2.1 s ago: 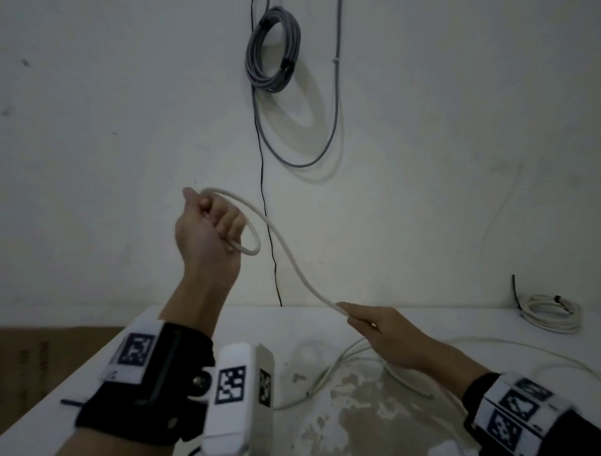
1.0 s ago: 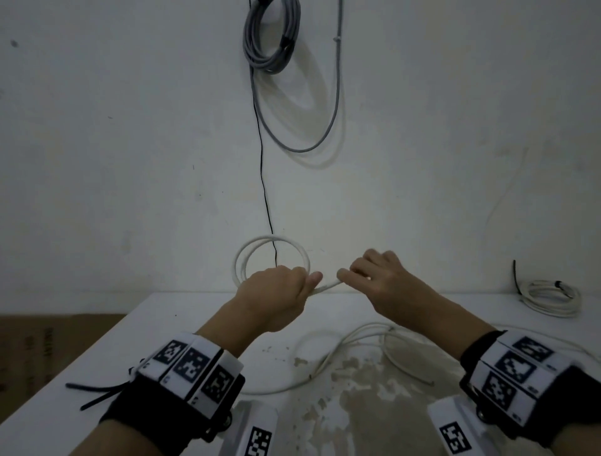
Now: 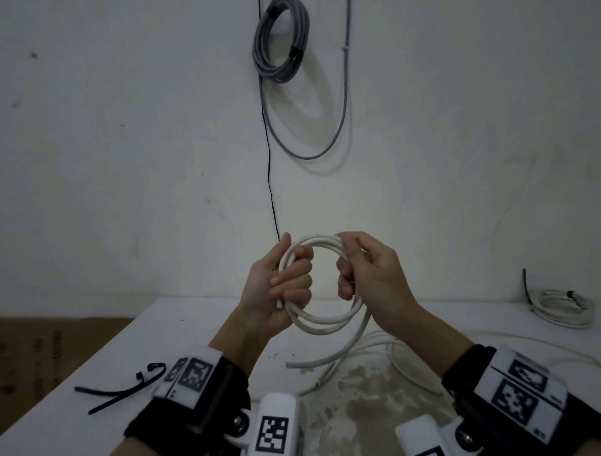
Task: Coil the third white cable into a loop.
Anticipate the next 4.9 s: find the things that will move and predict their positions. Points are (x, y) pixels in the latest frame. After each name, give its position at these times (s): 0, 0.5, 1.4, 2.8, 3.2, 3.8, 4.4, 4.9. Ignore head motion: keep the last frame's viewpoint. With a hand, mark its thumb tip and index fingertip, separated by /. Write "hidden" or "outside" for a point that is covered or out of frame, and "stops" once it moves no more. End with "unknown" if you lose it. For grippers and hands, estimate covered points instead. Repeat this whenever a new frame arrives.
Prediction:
white cable: (320, 285) (314, 273) (322, 307) (336, 306) (326, 294) (331, 303) (336, 310) (330, 303)
right hand: (343, 238)/(331, 250) (328, 279)/(320, 286) (331, 277)/(339, 231) (340, 260)/(344, 282) (347, 267)/(338, 288) (348, 266)/(351, 285) (349, 281)/(338, 296) (349, 264)/(344, 280)

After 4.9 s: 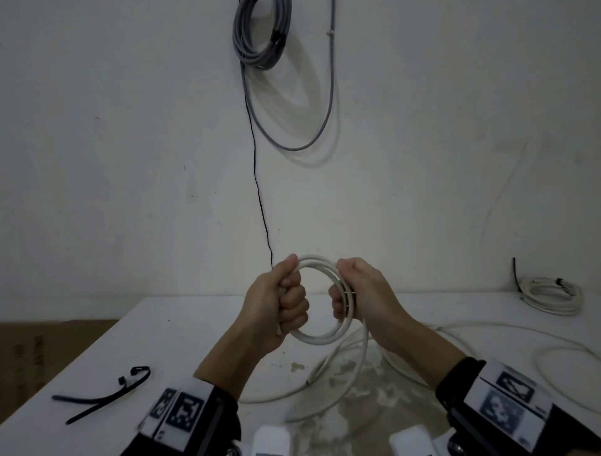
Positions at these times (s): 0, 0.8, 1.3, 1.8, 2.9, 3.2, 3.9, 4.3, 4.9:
white cable: (317, 300) (273, 268) (278, 267) (313, 313) (328, 342) (331, 343) (342, 345) (333, 334) (302, 326)
left hand: (291, 253)/(281, 287) (231, 214)/(248, 230) (272, 233)/(294, 254) (295, 254)/(320, 273) (316, 264)/(316, 294) (313, 245)/(320, 290) (328, 242)/(335, 307) (322, 250)/(350, 287) (280, 266)/(297, 288)
right hand: (337, 259)/(332, 276) (307, 306)/(303, 299) (286, 308)/(297, 327) (336, 250)/(317, 284) (316, 281)/(304, 254) (326, 276)/(314, 269) (337, 256)/(338, 300) (335, 253)/(325, 272) (321, 255)/(302, 277)

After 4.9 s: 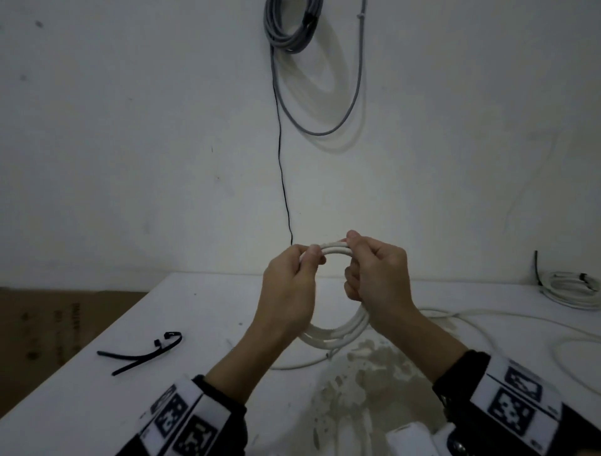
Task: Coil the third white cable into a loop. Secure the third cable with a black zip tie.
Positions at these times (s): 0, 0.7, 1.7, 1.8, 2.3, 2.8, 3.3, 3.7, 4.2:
white cable: (331, 296) (115, 390) (269, 325) (292, 321) (364, 321) (353, 312) (356, 317) (359, 315) (362, 317)
black zip tie: (148, 356) (148, 356) (270, 303) (300, 294) (366, 271) (351, 277) (362, 269) (374, 275) (374, 280)
left hand: (312, 240)/(327, 261) (139, 326)/(140, 353) (269, 274)/(266, 299) (292, 271)/(287, 295) (350, 272)/(365, 278) (335, 268)/(346, 278) (345, 271)/(355, 285) (351, 269)/(358, 278) (353, 268)/(363, 274)
right hand: (350, 233)/(332, 252) (187, 314)/(179, 320) (278, 278)/(277, 279) (300, 275)/(301, 275) (368, 280)/(361, 276) (345, 296)/(344, 257) (356, 276)/(347, 275) (373, 267)/(372, 284) (372, 278)/(366, 292)

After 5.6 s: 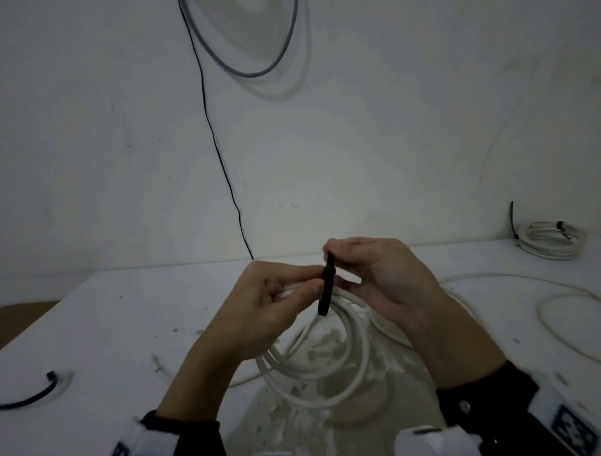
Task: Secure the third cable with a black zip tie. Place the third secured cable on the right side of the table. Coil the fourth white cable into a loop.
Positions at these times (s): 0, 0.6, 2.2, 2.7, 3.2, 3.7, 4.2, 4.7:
white cable: (313, 344) (309, 339) (329, 274) (299, 275) hidden hidden hidden (582, 236)
black zip tie: (328, 282) (325, 264) (348, 228) (332, 230) hidden hidden hidden hidden
white cable: (455, 277) (455, 277) (455, 277) (455, 277) (455, 277) (455, 277) (455, 277) (361, 294)
left hand: (321, 279)/(341, 276) (315, 266)/(339, 263) (280, 234)/(300, 276) (260, 237)/(268, 246) unknown
right hand: (327, 246)/(328, 251) (322, 237)/(315, 258) (349, 218)/(340, 256) (342, 269)/(321, 272) unknown

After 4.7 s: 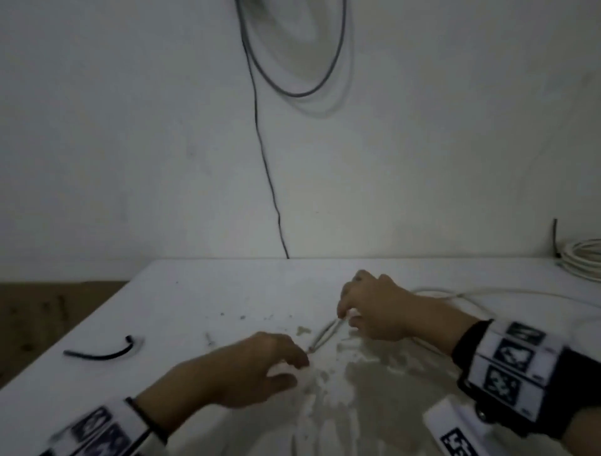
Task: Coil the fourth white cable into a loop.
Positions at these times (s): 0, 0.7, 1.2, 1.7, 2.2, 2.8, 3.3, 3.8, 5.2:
white cable: (428, 292) (300, 303) (323, 216) (277, 255) (270, 223) (325, 271) (335, 241) (331, 268) (260, 213)

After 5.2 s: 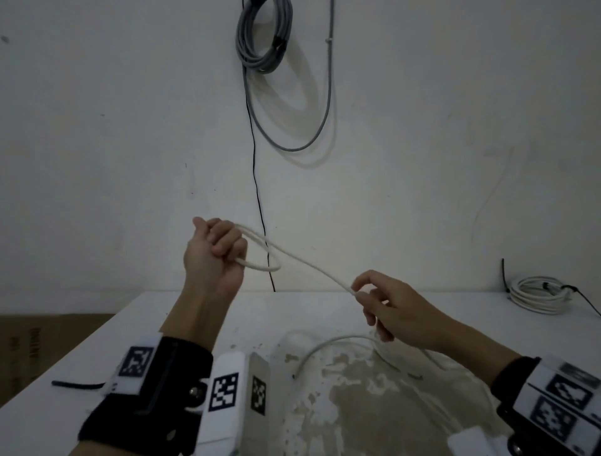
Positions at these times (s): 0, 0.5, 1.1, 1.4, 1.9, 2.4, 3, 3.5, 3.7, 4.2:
white cable: (263, 248) (283, 256) (288, 275) (318, 301) (316, 286) (307, 273) (246, 231) (278, 272) (254, 265) (304, 282)
left hand: (200, 214)/(211, 227) (328, 267)/(327, 271) (313, 266)/(306, 292) (307, 254)/(295, 283) (294, 253)/(293, 269) (272, 238)/(272, 251) (207, 195)/(218, 209) (319, 282)/(314, 281) (294, 279)/(284, 284) (286, 240)/(291, 255)
right hand: (356, 292)/(351, 295) (333, 302)/(324, 305) (347, 258)/(348, 263) (336, 257)/(333, 275) (337, 255)/(325, 264) (333, 246)/(314, 259) (327, 306)/(327, 316) (327, 297)/(334, 297) (370, 277)/(356, 275) (342, 242)/(320, 282)

